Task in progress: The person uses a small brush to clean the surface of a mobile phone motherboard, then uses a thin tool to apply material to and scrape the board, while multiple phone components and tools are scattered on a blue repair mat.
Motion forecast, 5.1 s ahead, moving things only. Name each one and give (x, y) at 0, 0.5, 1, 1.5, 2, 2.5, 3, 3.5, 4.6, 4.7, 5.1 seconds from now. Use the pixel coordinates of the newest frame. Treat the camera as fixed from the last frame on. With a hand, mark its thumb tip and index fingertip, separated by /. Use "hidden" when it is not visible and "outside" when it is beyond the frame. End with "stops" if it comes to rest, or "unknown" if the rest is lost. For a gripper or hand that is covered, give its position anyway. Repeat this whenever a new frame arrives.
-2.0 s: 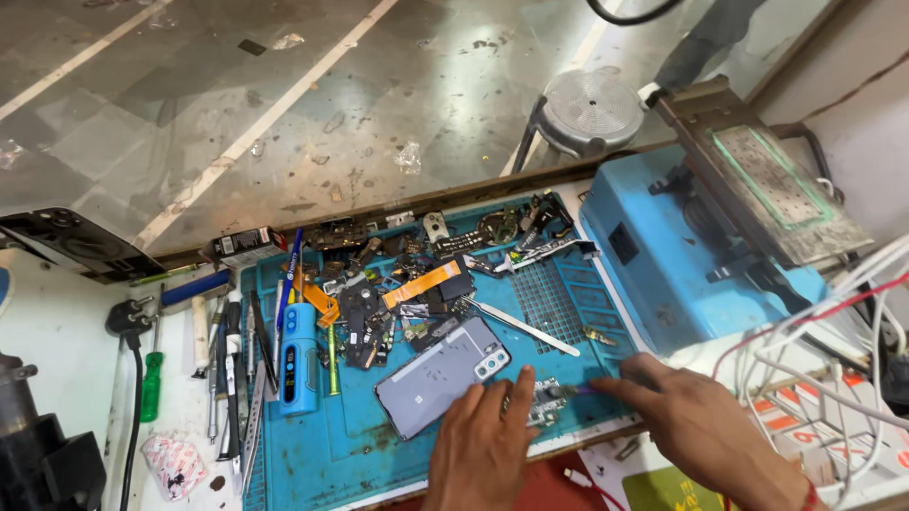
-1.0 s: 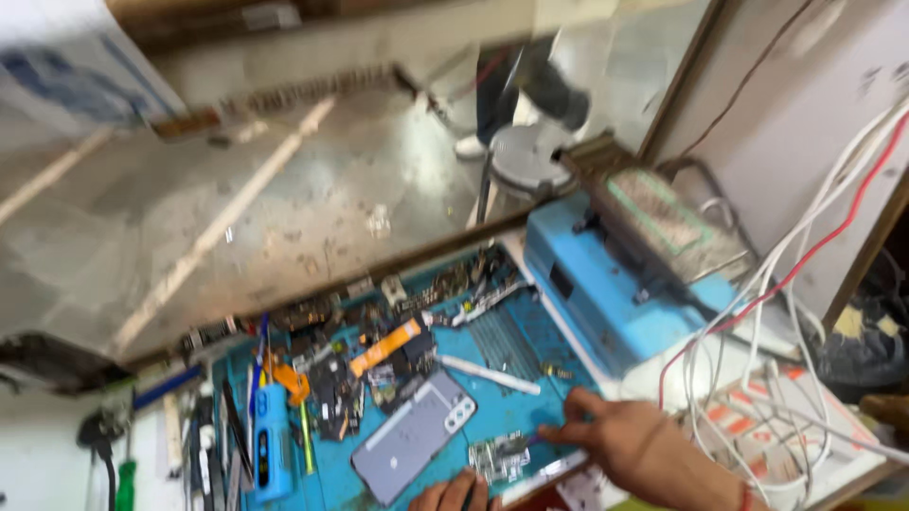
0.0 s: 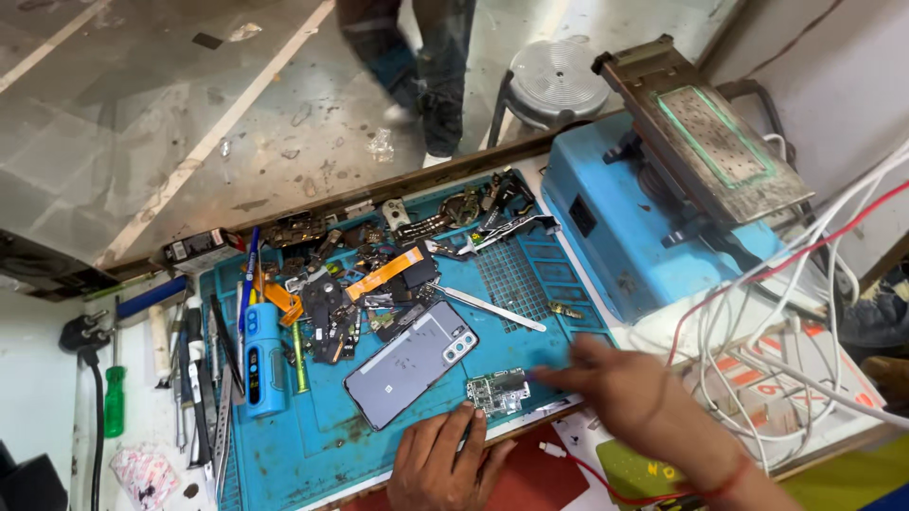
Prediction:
small purple brush: (537, 375) (515, 379) (540, 400) (520, 403) (533, 410) (535, 412) (541, 422) (523, 423) (528, 403) (538, 371) (564, 369)
left hand: (506, 443)/(478, 415) (506, 443)/(477, 415) (497, 443)/(484, 426) (496, 430)/(480, 387) (507, 428)/(474, 376) (505, 419)/(484, 375) (501, 437)/(481, 391) (503, 438)/(481, 394) (501, 423)/(484, 387) (497, 432)/(481, 391) (501, 427)/(491, 370)
right hand: (576, 390)/(523, 371) (577, 411)/(527, 373) (563, 453)/(537, 394) (558, 446)/(524, 397) (576, 460)/(533, 401) (574, 460)/(542, 407) (584, 475)/(544, 414) (560, 475)/(534, 425) (594, 432)/(536, 393) (594, 412)/(536, 378) (625, 422)/(565, 383)

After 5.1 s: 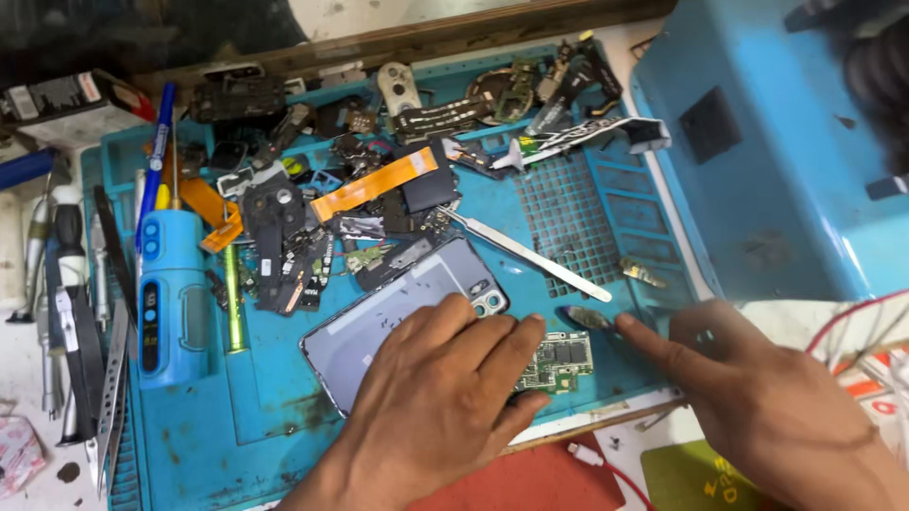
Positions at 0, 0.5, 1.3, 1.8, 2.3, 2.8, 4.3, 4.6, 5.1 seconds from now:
small purple brush: (614, 325) (617, 329) (598, 350) (613, 314) (600, 322) (591, 341) (565, 349) (593, 359) (600, 373)
green phone motherboard: (554, 362) (551, 362) (560, 365) (568, 353) (537, 367) (535, 372) (540, 370) (549, 357) (549, 369)
left hand: (536, 414)/(534, 330) (538, 406)/(533, 328) (550, 403)/(544, 329) (548, 397)/(550, 321) (527, 414)/(524, 334) (526, 419)/(524, 337) (530, 412)/(526, 321) (539, 407)/(537, 322) (539, 400)/(533, 315)
right hand: (689, 408)/(614, 345) (700, 409)/(617, 338) (644, 427)/(596, 360) (662, 410)/(614, 327) (649, 409)/(597, 339) (647, 440)/(587, 360) (623, 447)/(579, 368) (647, 460)/(605, 366) (627, 421)/(601, 346)

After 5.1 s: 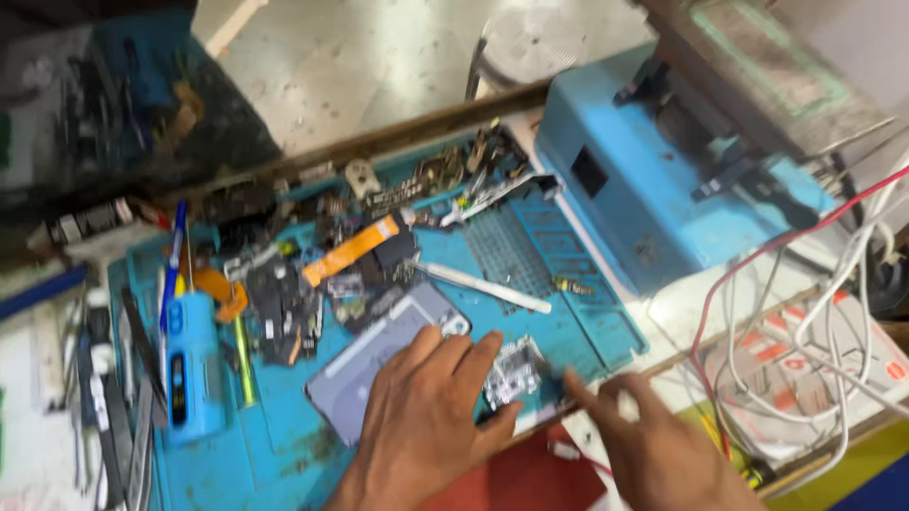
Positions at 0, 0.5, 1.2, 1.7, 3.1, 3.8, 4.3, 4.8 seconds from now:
small purple brush: (564, 378) (535, 364) (524, 384) (532, 378) (522, 338) (517, 384) (428, 336) (468, 380)
green phone motherboard: (511, 372) (510, 358) (511, 355) (515, 359) (491, 362) (511, 352) stops
left hand: (509, 400)/(491, 329) (509, 405)/(494, 326) (508, 404)/(493, 327) (511, 403)/(490, 327) (498, 403)/(478, 328) (510, 400)/(484, 320) (463, 358)/(470, 337) (453, 414)/(453, 380)
right hand: (594, 416)/(559, 354) (581, 421)/(537, 353) (598, 426)/(547, 367) (603, 416)/(549, 364) (580, 403)/(538, 350) (583, 426)/(533, 379) (497, 415)/(481, 302) (539, 369)/(513, 323)

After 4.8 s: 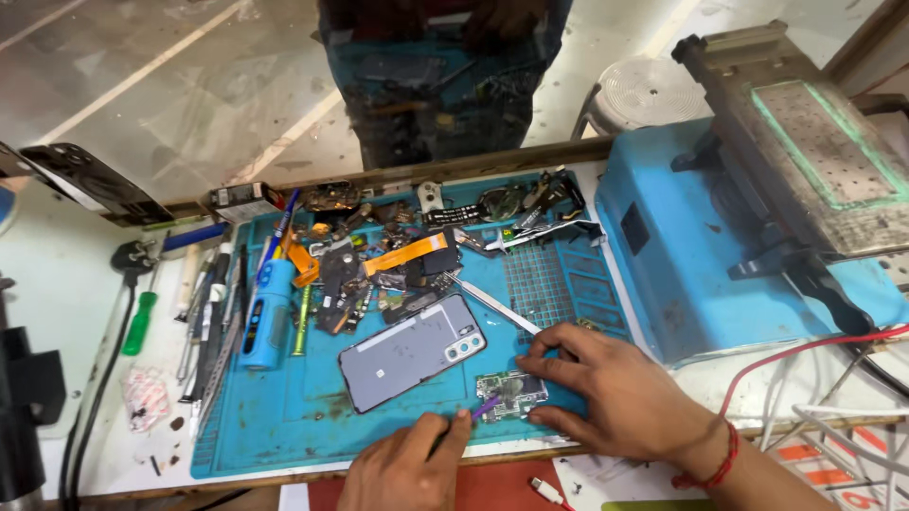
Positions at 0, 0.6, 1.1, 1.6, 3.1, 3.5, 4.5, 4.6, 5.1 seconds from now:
small purple brush: (477, 412) (467, 388) (470, 405) (477, 400) (459, 401) (469, 410) (474, 412) (467, 403) (499, 434)
green phone motherboard: (511, 395) (516, 393) (511, 398) (514, 398) (515, 396) (515, 403) (523, 412) (523, 400) (521, 407)
left hand: (454, 438)/(464, 407) (461, 439)/(466, 413) (468, 458)/(471, 425) (434, 436)/(458, 408) (447, 457)/(459, 415) (460, 432)/(449, 437) (451, 450)/(463, 417) (451, 445)/(465, 413) (471, 466)/(485, 436)
right hand: (540, 420)/(526, 368) (559, 404)/(538, 362) (554, 411)/(531, 368) (557, 410)/(534, 370) (551, 405)/(524, 363) (554, 414)/(522, 373) (563, 416)/(531, 381) (564, 408)/(531, 374) (557, 407)/(529, 375)

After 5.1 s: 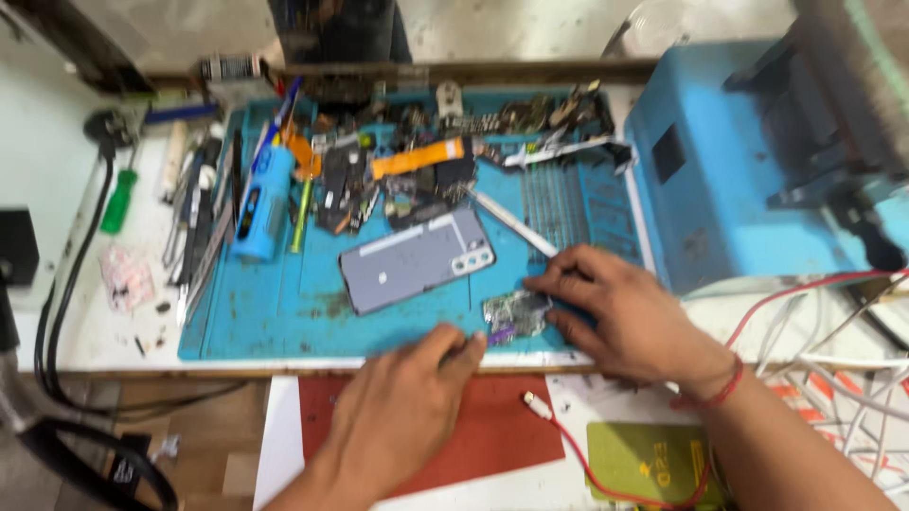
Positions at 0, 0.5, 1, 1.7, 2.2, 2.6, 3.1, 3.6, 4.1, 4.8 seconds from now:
small purple brush: (490, 338) (462, 318) (493, 333) (493, 329) (473, 297) (480, 314) (469, 316) (467, 324) (484, 340) (503, 327)
left hand: (459, 365)/(475, 339) (436, 354)/(458, 318) (441, 364)/(462, 328) (451, 362)/(467, 326) (446, 346)/(465, 317) (438, 351)/(462, 314) (455, 360)/(462, 335) (440, 376)/(460, 331) (454, 366)/(471, 336) (459, 357)/(481, 326)

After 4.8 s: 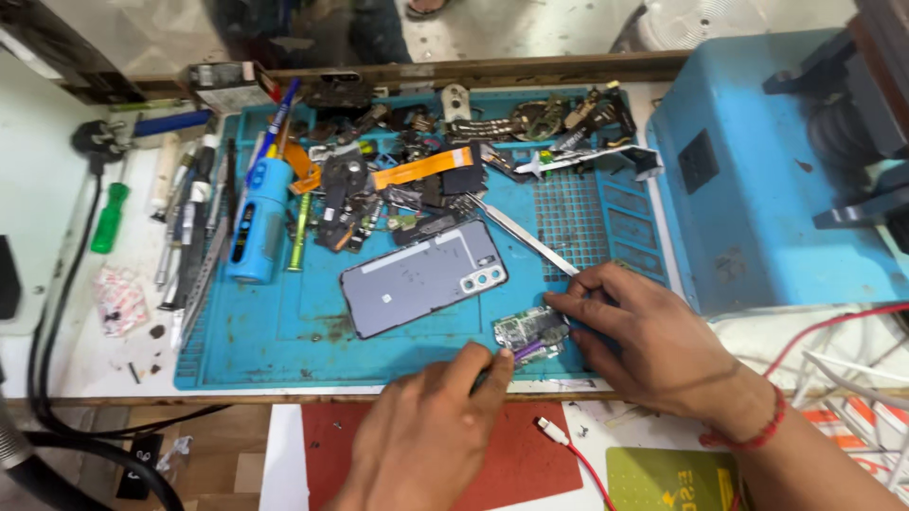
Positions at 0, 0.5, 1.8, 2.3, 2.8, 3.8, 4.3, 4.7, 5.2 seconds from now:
small purple brush: (517, 353) (529, 332) (518, 371) (491, 356) (502, 355) (460, 330) (484, 344) (515, 337) (535, 338)
left hand: (471, 386)/(494, 352) (476, 392)/(496, 344) (480, 390)/(482, 359) (454, 385)/(470, 348) (458, 393)/(478, 346) (438, 390)/(460, 343) (462, 382)/(483, 351) (473, 368)/(499, 339) (473, 391)/(500, 345)

